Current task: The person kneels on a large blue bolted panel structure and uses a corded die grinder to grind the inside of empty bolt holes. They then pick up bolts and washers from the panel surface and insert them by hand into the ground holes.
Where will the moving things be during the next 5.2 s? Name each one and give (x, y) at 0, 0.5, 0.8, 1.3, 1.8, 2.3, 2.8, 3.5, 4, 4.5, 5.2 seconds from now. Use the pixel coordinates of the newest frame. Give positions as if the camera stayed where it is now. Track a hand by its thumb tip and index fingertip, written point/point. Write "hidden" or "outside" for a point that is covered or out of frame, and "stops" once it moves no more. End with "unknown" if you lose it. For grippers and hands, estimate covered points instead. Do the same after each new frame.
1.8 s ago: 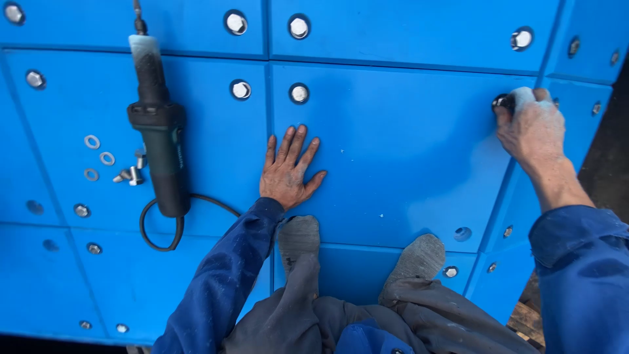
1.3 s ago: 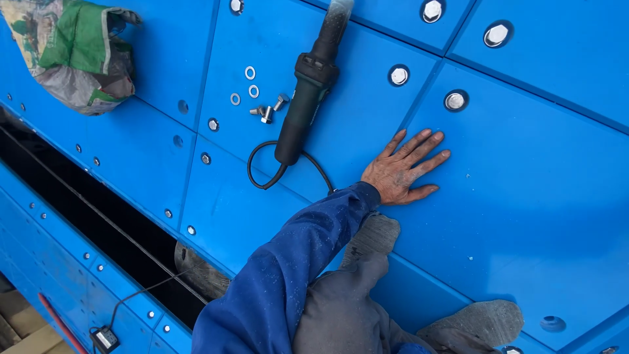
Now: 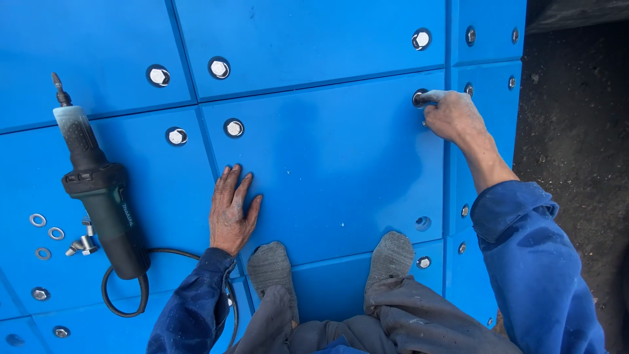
silver hex bolt: (422, 98) (351, 203) (331, 224) (341, 230) (388, 249) (437, 235) (428, 223) (427, 221) (427, 221) (425, 222) (382, 250)
silver flat washer: (389, 147) (348, 202) (331, 222) (343, 228) (396, 250) (446, 239) hidden hidden hidden hidden (436, 222)
left hand: (261, 198)/(252, 176) (307, 217)/(306, 202) (322, 225)/(329, 219) (328, 232)/(331, 229) (377, 246)/(380, 239) (395, 251)/(398, 243) (356, 230)/(356, 221) (355, 230)/(355, 220) (353, 230)/(354, 221) (353, 229)/(354, 220) (380, 238)/(382, 232)
right hand: (431, 109)/(423, 97) (350, 207)/(350, 205) (329, 238)/(334, 231) (343, 244)/(345, 231) (388, 258)/(394, 247) (430, 240)/(440, 233) (422, 228)/(429, 221) (422, 227)/(431, 223) (425, 230)/(435, 221) (422, 229)/(432, 222) (392, 265)/(398, 246)

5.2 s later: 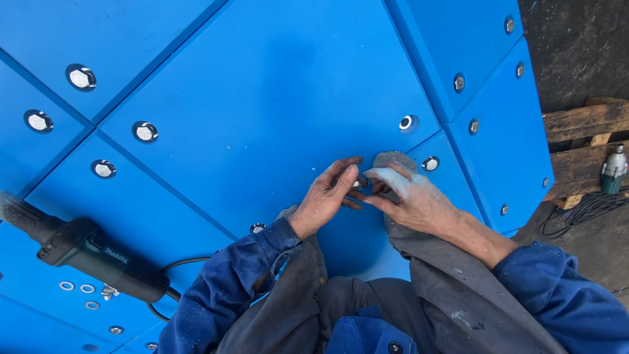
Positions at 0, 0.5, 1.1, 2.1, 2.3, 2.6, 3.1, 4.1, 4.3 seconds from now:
silver hex bolt: (358, 183) hidden hidden hidden hidden hidden hidden (339, 181) (351, 185)
silver flat washer: (406, 123) (408, 126) (346, 176) (339, 167) (339, 169) (337, 168) (330, 167) (349, 164) (359, 164)
left hand: (349, 172)/(355, 161) (326, 170)/(335, 167) (341, 174)/(341, 181) (331, 161)/(332, 171) (332, 163)/(332, 172) (330, 162)/(331, 172) (326, 162)/(327, 168) (345, 165)/(350, 167) (352, 165)/(361, 169)
right hand: (373, 194)/(373, 171) (399, 143)/(403, 133) (394, 166)/(397, 144) (423, 137)/(410, 122) (427, 144)/(404, 118) (429, 150)/(405, 123) (412, 123)/(450, 82) (356, 210)/(360, 188) (356, 206)/(363, 185)

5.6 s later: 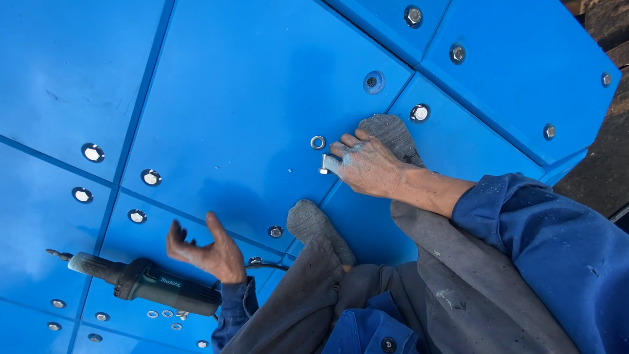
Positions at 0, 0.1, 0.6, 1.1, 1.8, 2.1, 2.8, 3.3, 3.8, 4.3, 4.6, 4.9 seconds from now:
green and black corded die grinder: (144, 282) (145, 282) (156, 265) (287, 176) (365, 191) (373, 173) (368, 162) (366, 154) (367, 143) (365, 127) (367, 127) (358, 131)
left hand: (215, 216)/(180, 225) (191, 258)/(151, 290) (202, 281)/(184, 285) (305, 255)/(250, 200) (403, 268)/(337, 220) (425, 225)/(351, 198) (421, 198)/(351, 179) (412, 186)/(344, 169) (391, 178)/(335, 162) (393, 134)/(345, 126) (402, 123)/(346, 134) (378, 148)/(328, 145)
right hand: (341, 175)/(332, 162) (336, 185)/(330, 171) (293, 217)/(277, 174) (324, 180)/(323, 97) (385, 109)/(358, 120) (378, 105)/(360, 118) (374, 97)/(350, 109) (375, 91)/(355, 103) (388, 78)/(369, 89) (383, 75)/(367, 89) (383, 79)/(369, 94) (381, 75)/(365, 88)

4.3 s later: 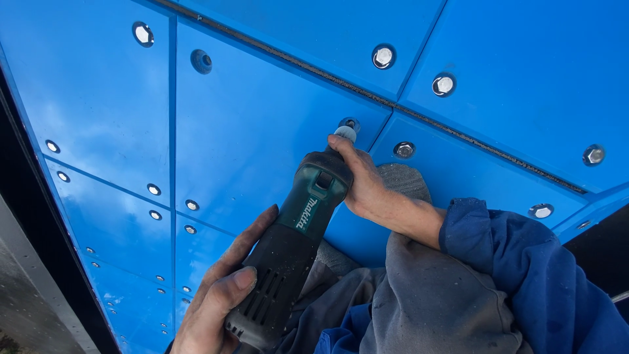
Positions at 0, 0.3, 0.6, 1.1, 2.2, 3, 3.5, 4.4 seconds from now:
green and black corded die grinder: (314, 197) (317, 196) (313, 197) (302, 217) (124, 231) (161, 157) (182, 150) (164, 140)
left hand: (248, 276)/(269, 222) (252, 270)/(271, 227) (249, 276)/(263, 230) (209, 310)/(264, 260) (102, 339)/(58, 320) (131, 249)/(128, 233) (152, 244)/(163, 223) (140, 234)/(121, 213)
right hand: (337, 140)/(326, 152) (338, 144)/(328, 157) (334, 142)/(324, 151) (319, 152)/(302, 171) (146, 157)/(160, 169) (170, 100)/(176, 120) (185, 94)/(190, 109) (175, 88)/(185, 106)

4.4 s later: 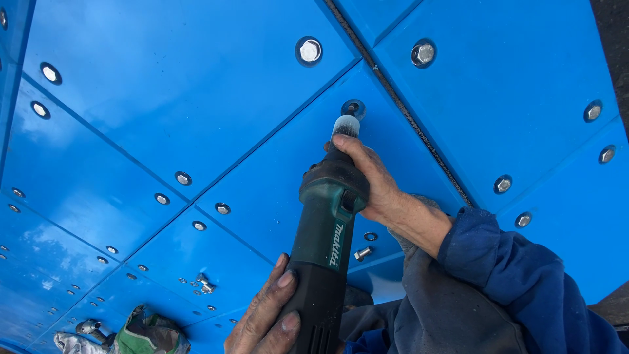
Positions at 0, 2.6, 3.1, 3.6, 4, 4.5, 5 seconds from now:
green and black corded die grinder: (330, 206) (317, 190) (304, 212) (283, 230) (257, 271) (203, 277) (191, 272)
right hand: (346, 143)/(327, 149) (349, 127)/(331, 141) (340, 143)/(321, 154) (286, 176)/(285, 164) (238, 259)/(245, 229) (374, 258)/(357, 239) (381, 259)/(375, 241)

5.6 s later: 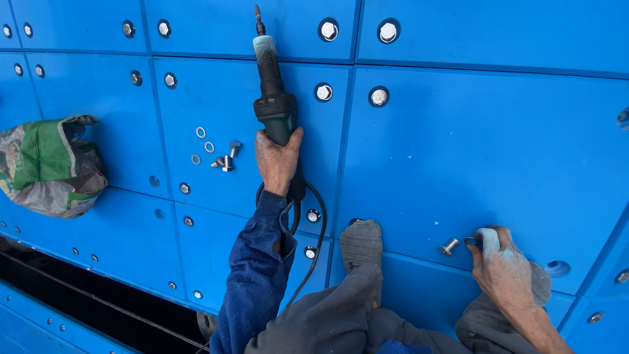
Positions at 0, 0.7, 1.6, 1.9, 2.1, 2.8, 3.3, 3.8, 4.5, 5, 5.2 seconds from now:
silver hex bolt: (449, 246) (464, 237) (462, 218) (485, 206) (508, 193) (595, 145) outside outside (625, 112) stops
silver flat washer: (471, 242) (468, 229) (463, 216) (485, 203) (507, 190) (589, 142) outside hidden hidden hidden hidden
left hand: (299, 131)/(272, 132) (456, 256)/(466, 244) (453, 221)/(457, 208) (467, 211)/(474, 198) (472, 211)/(482, 197) (405, 234)/(413, 211) (410, 225)/(423, 208) (407, 224)/(420, 207) stops
right hand: (470, 245)/(481, 233) (478, 234)/(478, 227) unknown

